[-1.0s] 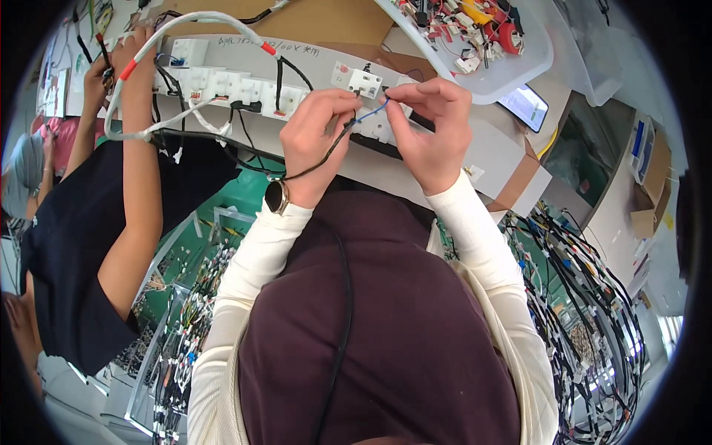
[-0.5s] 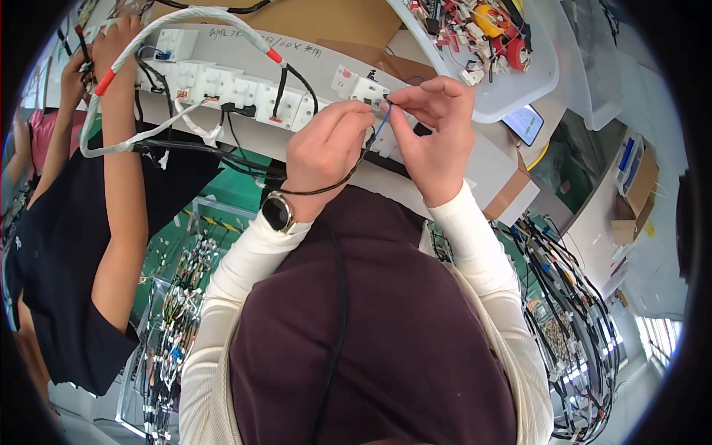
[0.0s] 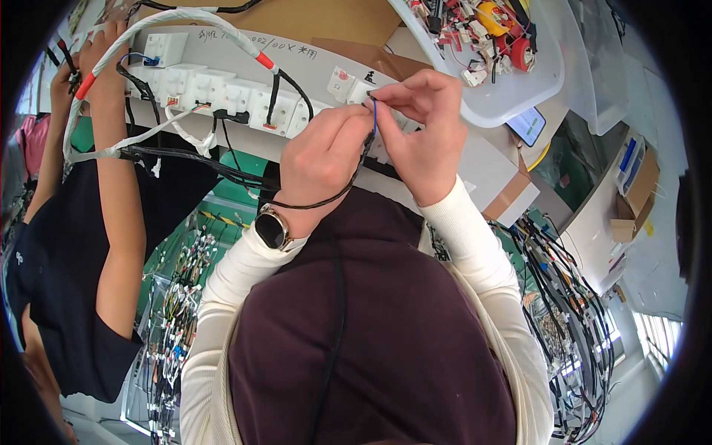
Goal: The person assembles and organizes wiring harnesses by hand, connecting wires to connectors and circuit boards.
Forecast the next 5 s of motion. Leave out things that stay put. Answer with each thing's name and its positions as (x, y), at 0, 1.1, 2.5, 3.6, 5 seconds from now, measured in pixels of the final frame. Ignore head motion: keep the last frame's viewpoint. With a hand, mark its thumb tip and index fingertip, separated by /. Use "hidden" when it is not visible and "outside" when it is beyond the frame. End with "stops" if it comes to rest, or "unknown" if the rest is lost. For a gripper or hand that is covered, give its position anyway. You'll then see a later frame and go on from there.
black and white wiring harness with red tape: (265, 61) (262, 53) (210, 13) (212, 128) (197, 269)
left hand: (355, 129)/(368, 119) (357, 114)/(356, 97) (172, 77)/(162, 63) (231, 152)/(224, 138) unknown
right hand: (377, 102)/(413, 80) (391, 108)/(384, 80) (209, 72)/(263, 47) (186, 110)/(196, 86) (358, 260)/(357, 267)

